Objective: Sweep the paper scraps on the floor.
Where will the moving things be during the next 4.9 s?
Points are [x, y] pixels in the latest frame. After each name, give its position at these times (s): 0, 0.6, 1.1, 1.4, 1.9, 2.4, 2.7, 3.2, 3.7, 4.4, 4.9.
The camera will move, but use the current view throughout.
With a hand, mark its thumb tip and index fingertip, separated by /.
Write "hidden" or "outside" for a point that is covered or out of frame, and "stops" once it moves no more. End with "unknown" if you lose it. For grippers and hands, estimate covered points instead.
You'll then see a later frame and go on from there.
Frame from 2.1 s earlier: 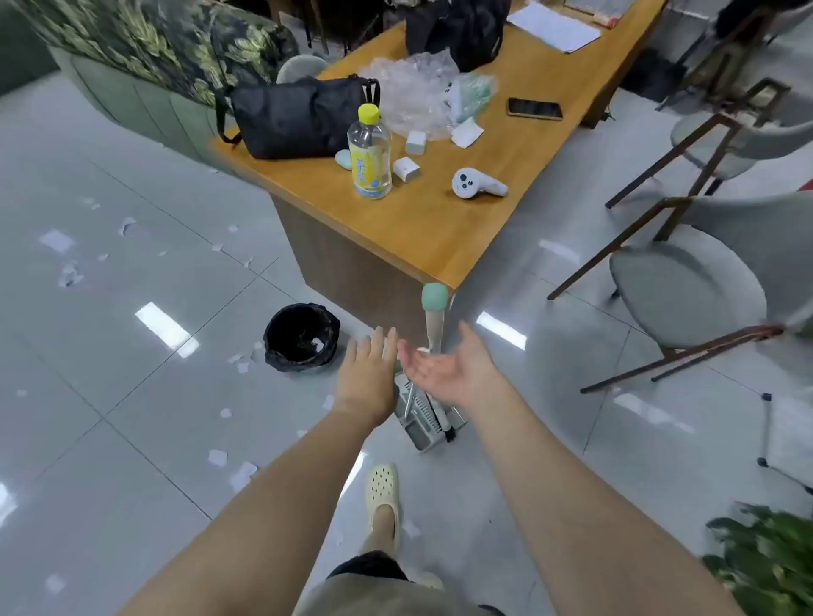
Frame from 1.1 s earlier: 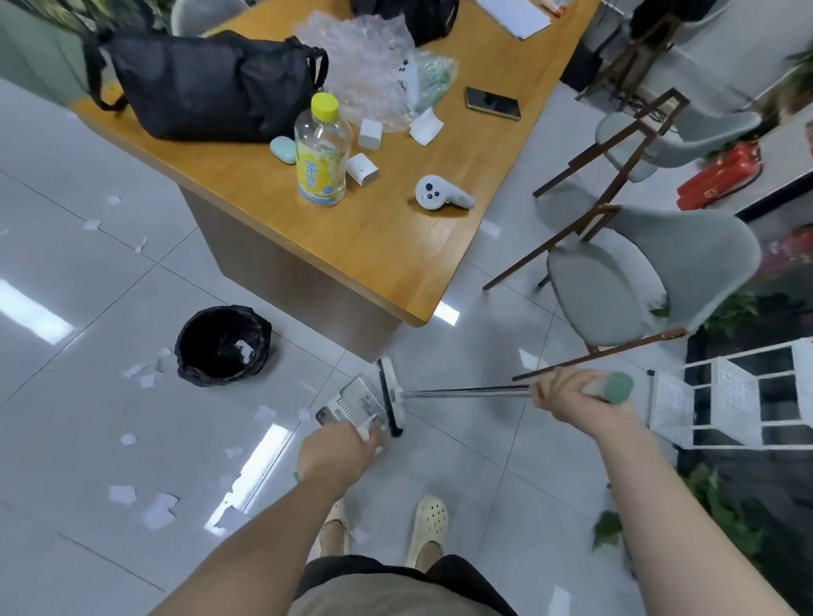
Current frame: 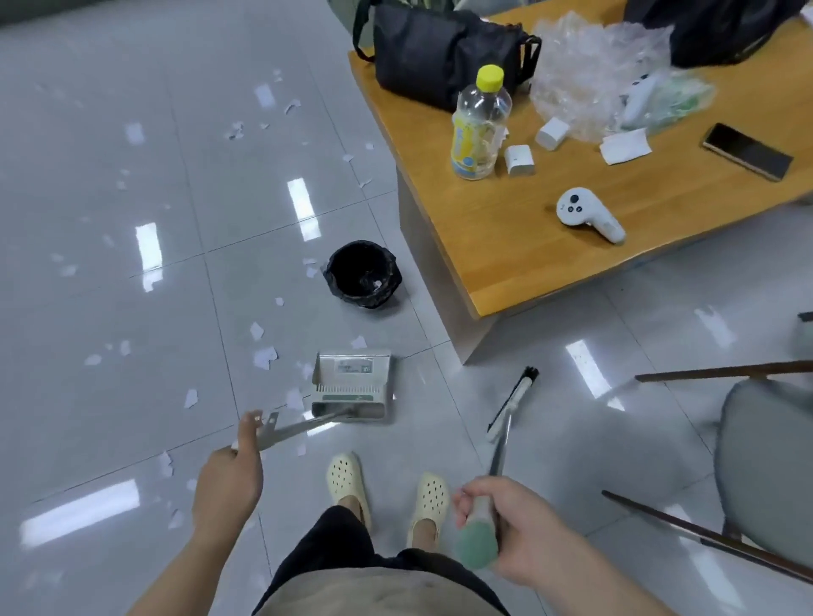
broom with green-tipped handle: [503, 438] [258, 473] [199, 512] [132, 550] [270, 439] [189, 437] [169, 417] [264, 389] [172, 390] [201, 303] [120, 328]
long-handled dustpan: [348, 390] [201, 535] [120, 603] [135, 603] [159, 564] [189, 533] [190, 541] [211, 529] [210, 506] [161, 407] [127, 398]
left hand: [245, 417]/[257, 468] outside outside outside [148, 614]/outside outside [180, 615]/outside [188, 613]/outside [190, 564]/[201, 590] [146, 438]/[156, 458] [86, 428]/[92, 449]
right hand: [457, 498]/[461, 493] [255, 542]/[251, 539] [239, 525]/[246, 538] [169, 566]/[164, 553] [286, 493]/[278, 487] [265, 446]/[261, 429] [251, 448]/[243, 431] [281, 448]/[268, 440] [250, 392]/[248, 375] [257, 330]/[247, 323] [160, 341]/[157, 329]

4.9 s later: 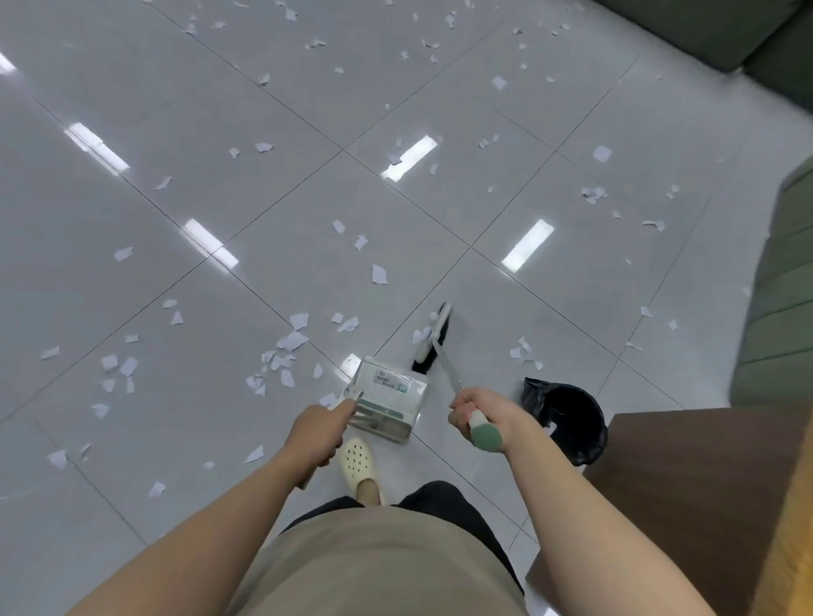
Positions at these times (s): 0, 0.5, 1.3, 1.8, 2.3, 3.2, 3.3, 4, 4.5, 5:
broom with green-tipped handle: [446, 363] [517, 325] [581, 285] [651, 247] [767, 281] [754, 196] [760, 169] outside [798, 141] [798, 78]
long-handled dustpan: [384, 401] [395, 338] [520, 308] [574, 265] [651, 175] [711, 159] [718, 155] [788, 132] [753, 104] [785, 85]
left hand: [350, 405]/[337, 428] [387, 362]/[371, 382] [487, 325]/[479, 338] [553, 274]/[538, 295] [627, 192]/[609, 202] [691, 160]/[672, 167] [701, 158]/[683, 165] [766, 129]/[755, 135] [739, 104]/[729, 109] [787, 88]/[770, 105]
right hand: [457, 412]/[467, 403] [513, 394]/[520, 385] [605, 339]/[612, 334] [661, 299]/[665, 296] [737, 310]/[755, 306] [768, 231]/[757, 235] [784, 213]/[779, 214] outside [782, 157]/[770, 160] outside

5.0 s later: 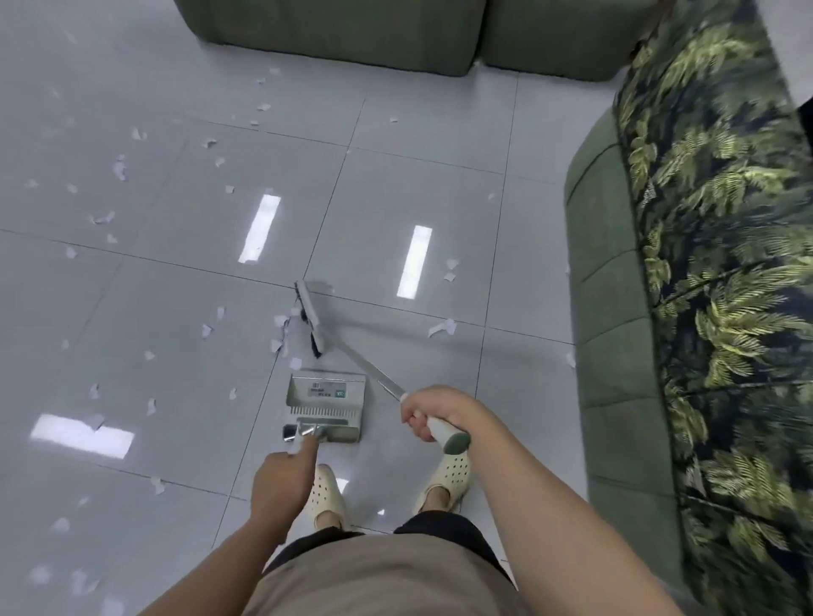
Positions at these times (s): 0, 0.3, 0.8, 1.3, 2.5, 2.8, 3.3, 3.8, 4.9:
broom with green-tipped handle: [356, 359] [511, 350] [645, 382] [600, 367] [644, 388] [625, 382] [640, 386] [575, 342] [350, 279]
long-handled dustpan: [325, 408] [423, 386] [541, 377] [523, 384] [534, 386] [536, 388] [521, 385] [510, 392] [331, 346]
left hand: [316, 435]/[302, 480] [408, 399]/[404, 438] [499, 390]/[486, 417] [490, 403]/[458, 426] [482, 413]/[464, 428] [491, 413]/[465, 429] [470, 406]/[458, 419] [466, 412]/[450, 439] [320, 380]/[300, 407]
right hand: [409, 424]/[410, 416] [546, 432]/[540, 425] [656, 461]/[647, 459] [654, 454]/[658, 446] [656, 470]/[644, 462] [645, 452]/[635, 448] [653, 472]/[645, 464] [633, 420]/[638, 414] [390, 314]/[399, 302]

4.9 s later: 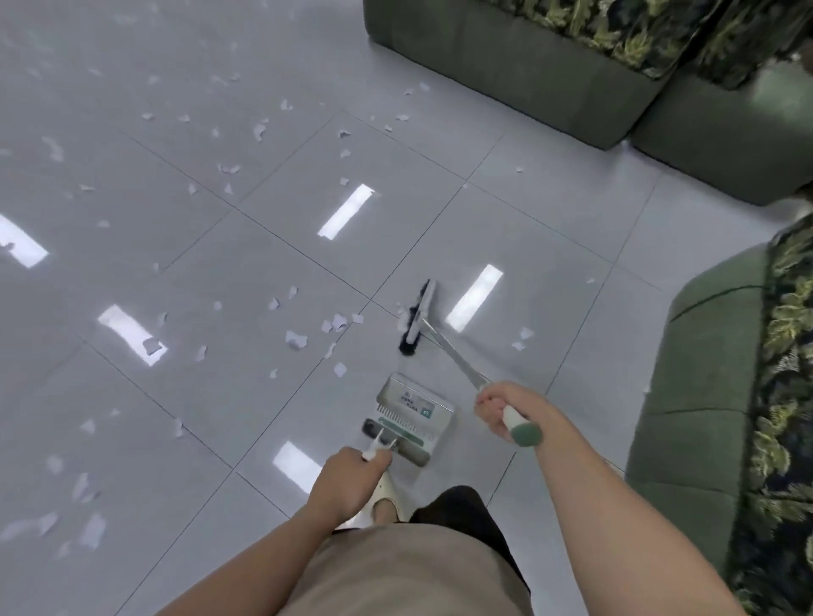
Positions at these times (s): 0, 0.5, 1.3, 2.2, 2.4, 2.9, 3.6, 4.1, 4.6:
broom with green-tipped handle: [450, 352] [589, 333] [748, 371] [738, 374] [740, 375] [629, 313] [723, 257] [716, 255] [631, 171]
long-handled dustpan: [410, 420] [471, 353] [649, 337] [630, 331] [631, 331] [593, 324] [617, 277] [639, 213] [584, 169]
left hand: [386, 452]/[358, 476] [460, 396]/[443, 415] [608, 357]/[586, 376] [607, 339]/[579, 360] [606, 342]/[581, 362] [555, 349]/[546, 361] [595, 307]/[599, 320] [616, 229]/[602, 243] [568, 178]/[562, 185]
right hand: [477, 407]/[491, 398] [625, 422]/[631, 413] [764, 438]/[758, 434] [787, 473]/[781, 463] [754, 457]/[746, 451] [627, 363]/[613, 361] [709, 314]/[716, 313] [715, 281]/[731, 283] [645, 213]/[646, 207]

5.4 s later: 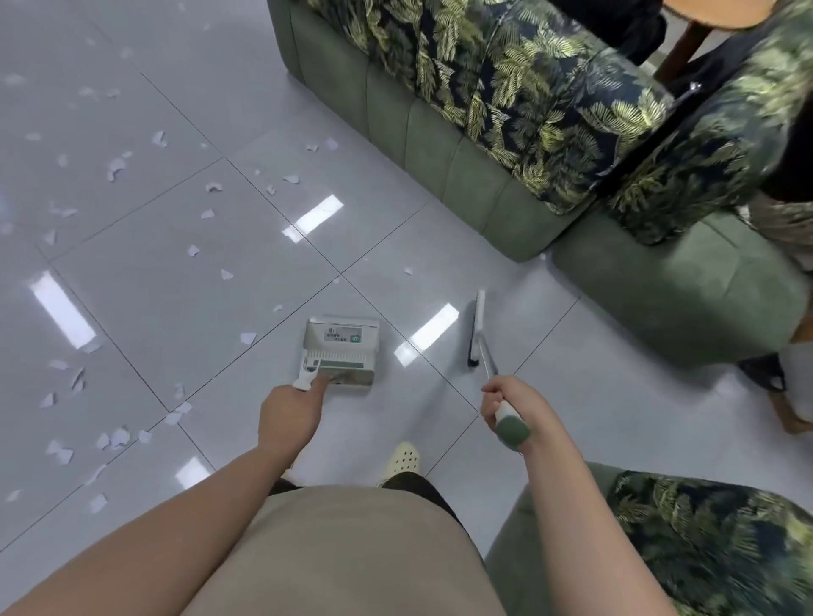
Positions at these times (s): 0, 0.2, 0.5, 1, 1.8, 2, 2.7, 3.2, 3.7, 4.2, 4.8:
broom with green-tipped handle: [485, 356] [514, 348] [461, 315] [387, 246] [290, 215] [269, 176] [317, 124] [142, 197] [93, 132] [245, 9] [198, 57]
long-handled dustpan: [339, 353] [380, 334] [379, 305] [313, 281] [220, 271] [215, 260] [229, 205] [137, 272] [97, 274] [200, 136] [223, 102]
left hand: [323, 373]/[307, 414] [351, 357]/[331, 394] [351, 328]/[326, 359] [319, 297]/[303, 326] [233, 282]/[242, 301] [229, 272]/[250, 289] [236, 232]/[265, 250] [146, 292]/[182, 301] [138, 268]/[174, 271] [211, 160]/[233, 167] [229, 136]/[243, 149]
right hand: [483, 395]/[490, 389] [499, 383]/[502, 378] [450, 366]/[447, 359] [423, 293]/[436, 286] [310, 251]/[306, 241] [301, 202]/[318, 195] [293, 167]/[293, 149] [166, 215]/[178, 204] [128, 166]/[127, 147] [236, 55]/[232, 35] [239, 69]/[241, 61]

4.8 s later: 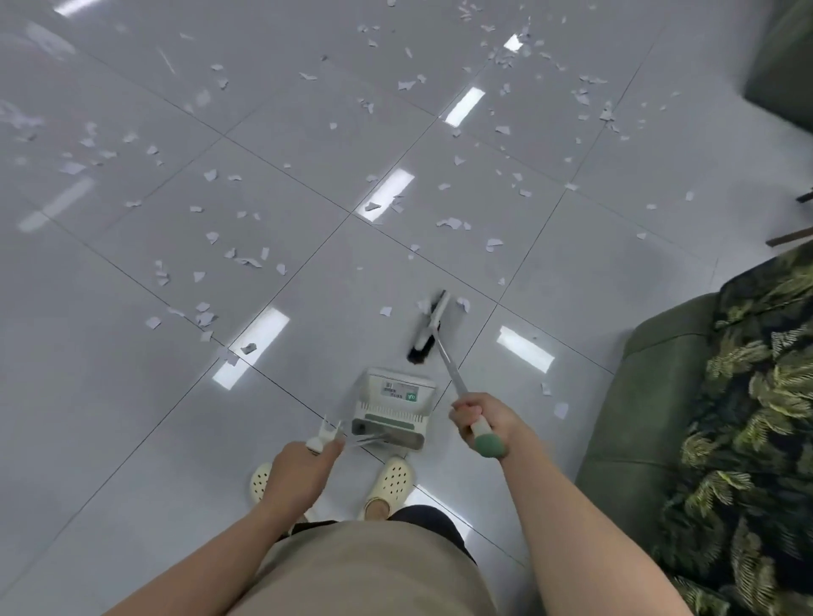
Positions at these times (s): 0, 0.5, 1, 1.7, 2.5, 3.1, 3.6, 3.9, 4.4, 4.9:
broom with green-tipped handle: [446, 359] [496, 341] [579, 402] [497, 272] [593, 345] [556, 252] [522, 184] [487, 223] [329, 180] [398, 153]
long-handled dustpan: [393, 410] [345, 369] [422, 373] [411, 299] [427, 249] [469, 239] [443, 241] [386, 248] [296, 267] [311, 218]
left hand: [344, 436]/[316, 470] [335, 407]/[319, 445] [377, 394]/[363, 417] [386, 334]/[373, 355] [410, 275]/[401, 296] [450, 276]/[452, 291] [424, 275]/[433, 294] [382, 279]/[399, 301] [294, 304]/[301, 323] [321, 245]/[327, 261]
right hand: [446, 414]/[467, 406] [474, 393]/[487, 386] [538, 428]/[546, 421] [515, 336]/[531, 330] [598, 369]/[615, 365] [562, 298]/[561, 293] [521, 222]/[532, 219] [459, 261]/[465, 249] [338, 203]/[352, 196] [393, 181]/[397, 176]

